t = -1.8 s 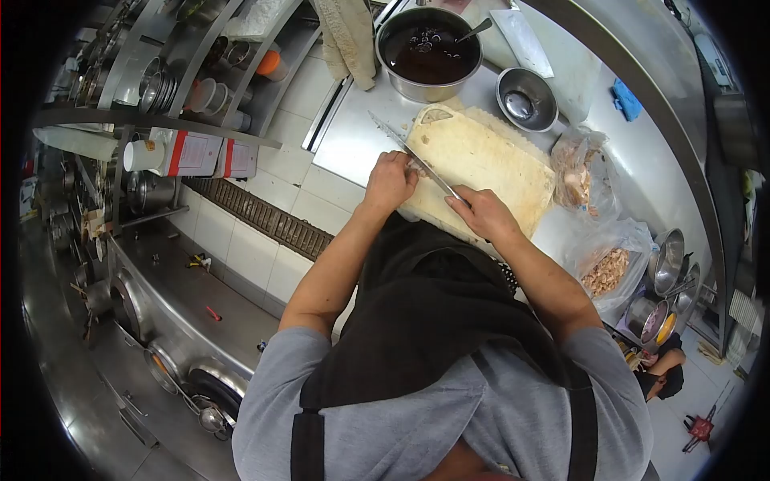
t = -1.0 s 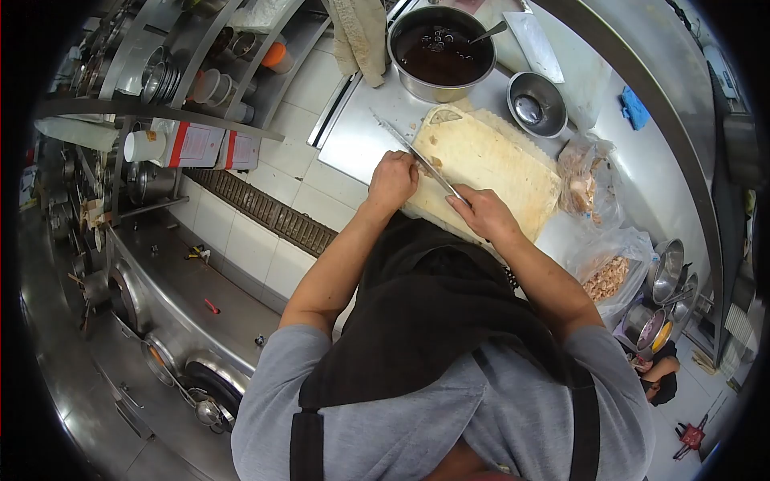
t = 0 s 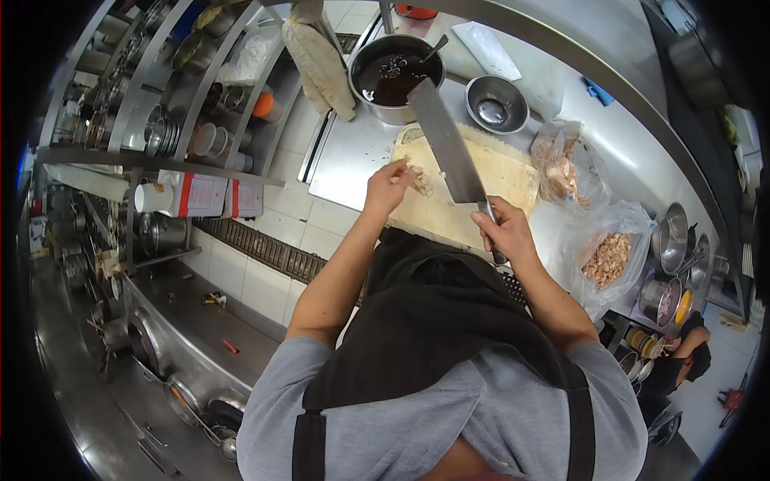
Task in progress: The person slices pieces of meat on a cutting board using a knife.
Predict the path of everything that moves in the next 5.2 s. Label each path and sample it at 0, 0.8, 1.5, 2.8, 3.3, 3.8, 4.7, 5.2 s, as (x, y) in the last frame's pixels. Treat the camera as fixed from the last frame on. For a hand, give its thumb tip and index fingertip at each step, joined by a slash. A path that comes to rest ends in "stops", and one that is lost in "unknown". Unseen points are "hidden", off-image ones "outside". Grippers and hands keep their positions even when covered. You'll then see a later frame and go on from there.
steel cleaver: (455, 159) (493, 157) (479, 166) (437, 219) (466, 232) (600, 325) (535, 245) (509, 232)
small pale meat slices: (419, 180) (440, 169) (433, 185) (435, 175) (484, 190) (640, 276) hidden hidden
left hand: (413, 173)/(405, 166) (444, 154)/(449, 152) (421, 193)/(435, 180) (430, 185)/(432, 160) (491, 194)/(493, 174) (635, 263)/(639, 256) (473, 147)/(474, 142) (475, 141)/(475, 134)
right hand: (474, 217)/(473, 208) (496, 202)/(494, 205) (468, 217)/(467, 218) (413, 253)/(418, 260) (442, 260)/(445, 265) (570, 350)/(566, 351) (534, 293)/(541, 285) (512, 281)/(519, 270)

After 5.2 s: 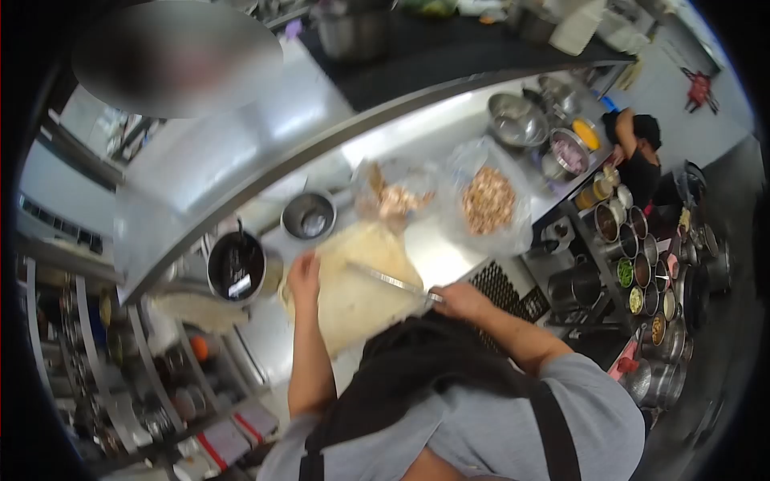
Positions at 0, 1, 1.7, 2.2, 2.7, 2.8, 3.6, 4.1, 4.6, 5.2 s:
steel cleaver: (397, 283) (403, 269) (405, 271) (399, 272) (401, 272) (401, 270) (400, 272) (401, 274) (354, 293) (333, 302)
pinkish-brown piece of meat: hidden hidden hidden hidden hidden hidden (399, 186) (334, 245) (336, 307) (337, 309)
pale meat chunk with skin: hidden (416, 198) (403, 198) (397, 190) (413, 188) stops
left hand: (315, 259)/(312, 253) (409, 202)/(410, 195) (405, 207)/(399, 189) (395, 194)/(394, 180) (392, 197)/(395, 191) (391, 199)/(391, 194) (400, 192)/(400, 181) (331, 242)/(329, 233) (327, 314)/(326, 306) (333, 312)/(330, 305)
right hand: (435, 306)/(433, 293) (445, 292)/(436, 279) (445, 294)/(438, 284) (444, 298)/(434, 284) (444, 297)/(436, 285) (444, 295)/(438, 284) (445, 298)/(436, 285) (435, 303)/(428, 287) (396, 304)/(395, 304) (371, 309)/(375, 309)

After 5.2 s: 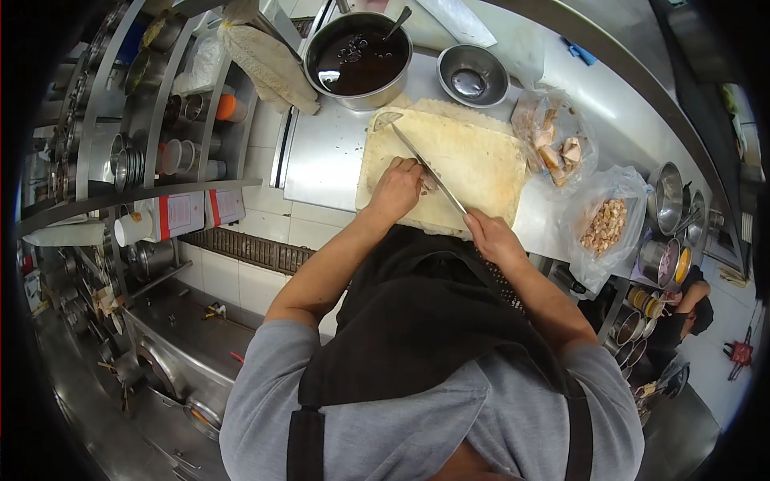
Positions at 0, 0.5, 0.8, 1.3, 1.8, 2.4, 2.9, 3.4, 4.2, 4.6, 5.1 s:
steel cleaver: (433, 174) (432, 172) (413, 149) (424, 168) (429, 182) (407, 164) (389, 150) (420, 160) (426, 180) (414, 167) (387, 150)
pinkish-brown piece of meat: (425, 182) (426, 178) (428, 180) (427, 184) (425, 179) (419, 177) (413, 176) (412, 172) (421, 181) stops
left hand: (419, 181)/(422, 171) (418, 177)/(422, 167) (419, 177)/(424, 165) (417, 187)/(417, 179) (412, 183)/(410, 181) (399, 175)/(399, 172) (399, 176)/(400, 173) (397, 174)/(398, 167) (408, 183)/(405, 174) stops
right hand: (466, 217)/(464, 217) (462, 212)/(461, 212) (445, 191)/(444, 187) (463, 208)/(462, 204) (474, 211)/(474, 212) (444, 194)/(445, 195) (427, 186)/(429, 187) (460, 202)/(458, 200) (466, 220)/(466, 221) (448, 200)/(447, 198) (423, 185)/(424, 182)

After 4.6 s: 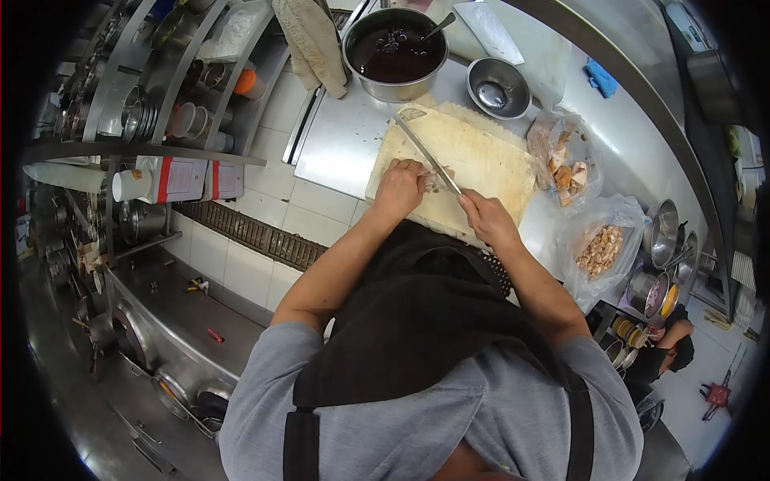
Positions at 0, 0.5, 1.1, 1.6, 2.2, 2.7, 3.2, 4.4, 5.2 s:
steel cleaver: (433, 162) (409, 143) (399, 138) (429, 179) (421, 175) (416, 163) (411, 158) (406, 168) (381, 149)
pinkish-brown piece of meat: (434, 179) (432, 175) (431, 174) (434, 175) (431, 173) (431, 173) (431, 170) (422, 171) (420, 167)
left hand: (421, 179)/(419, 170) (422, 181)/(419, 173) (419, 181)/(416, 177) (413, 181)/(412, 179) (408, 183)/(409, 180) (406, 184)/(406, 183) (409, 183)/(409, 183) (391, 177)/(388, 174) (388, 181)/(389, 179)
right hand: (461, 198)/(459, 198) (439, 181)/(439, 180) (432, 180)/(433, 181) (465, 218)/(464, 223) (456, 210)/(455, 215) (451, 202)/(451, 206) (444, 199)/(444, 194) (441, 206)/(441, 210) (411, 184)/(412, 181)

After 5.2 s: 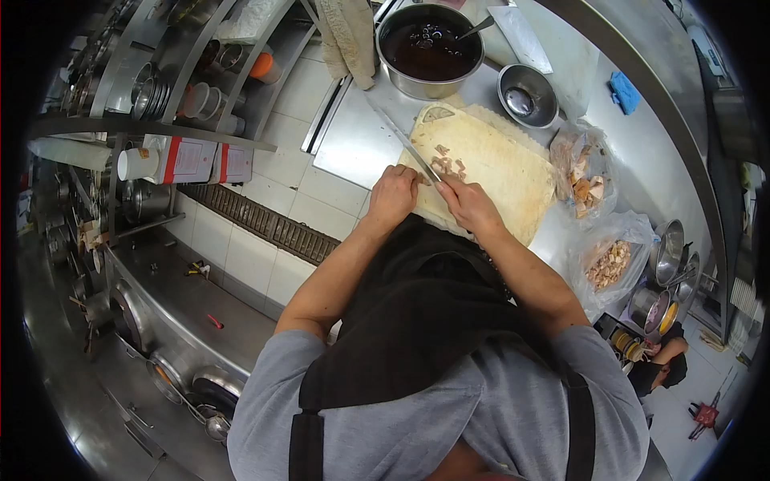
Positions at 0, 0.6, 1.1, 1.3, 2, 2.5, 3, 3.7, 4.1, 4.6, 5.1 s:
steel cleaver: (410, 147) (460, 171) (524, 205) (526, 209) (533, 208) (533, 209) (533, 208) (532, 217) (534, 214) (531, 204) (528, 204)
pinkish-brown piece of meat: (443, 167) (465, 183) stops
left hand: (412, 180)/(414, 177) (421, 161)/(424, 152) (489, 160)/(496, 153) (562, 174)/(570, 166) (603, 181)/(600, 177) (565, 199)/(579, 200) (585, 189)/(586, 188) (582, 191)/(583, 187) (575, 208)/(580, 207) (580, 179)/(579, 179) (588, 184)/(590, 181)
right hand: (439, 186)/(439, 182) (485, 229)/(485, 221) (523, 250)/(523, 243) stops

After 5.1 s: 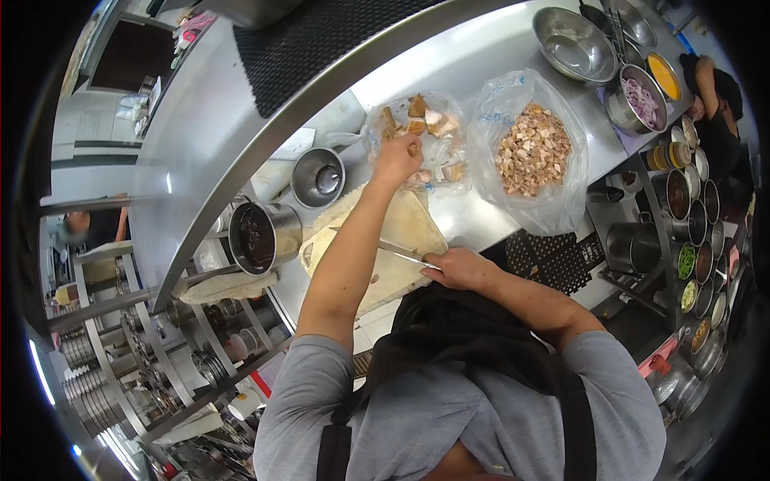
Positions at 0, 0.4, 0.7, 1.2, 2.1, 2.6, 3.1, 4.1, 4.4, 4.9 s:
steel cleaver: (385, 247) (352, 285) (346, 296) (348, 268) (349, 272) (346, 273) (330, 288) (330, 280) (337, 266) (338, 268)
browned strip of meat: (414, 148) (325, 191) (304, 271) (332, 283) (334, 282) (338, 280) (342, 290) (339, 291) (347, 281) (349, 281)
left hand: (415, 154)/(416, 147) (336, 196)/(331, 185) (312, 275)/(308, 266) (329, 292)/(323, 280) (327, 290)/(324, 285) (335, 290)/(330, 283) (335, 300)/(335, 297) (333, 297)/(330, 292) (344, 294)/(341, 287) (347, 288)/(339, 281)
right hand: (425, 274)/(431, 266) (394, 297)/(395, 286) (373, 306)/(379, 299) (385, 284)/(396, 280) (384, 289)/(392, 276) (381, 290)/(384, 274) (361, 290)/(373, 286) (366, 286)/(366, 276) (375, 276)/(381, 274) (375, 278)/(381, 274)

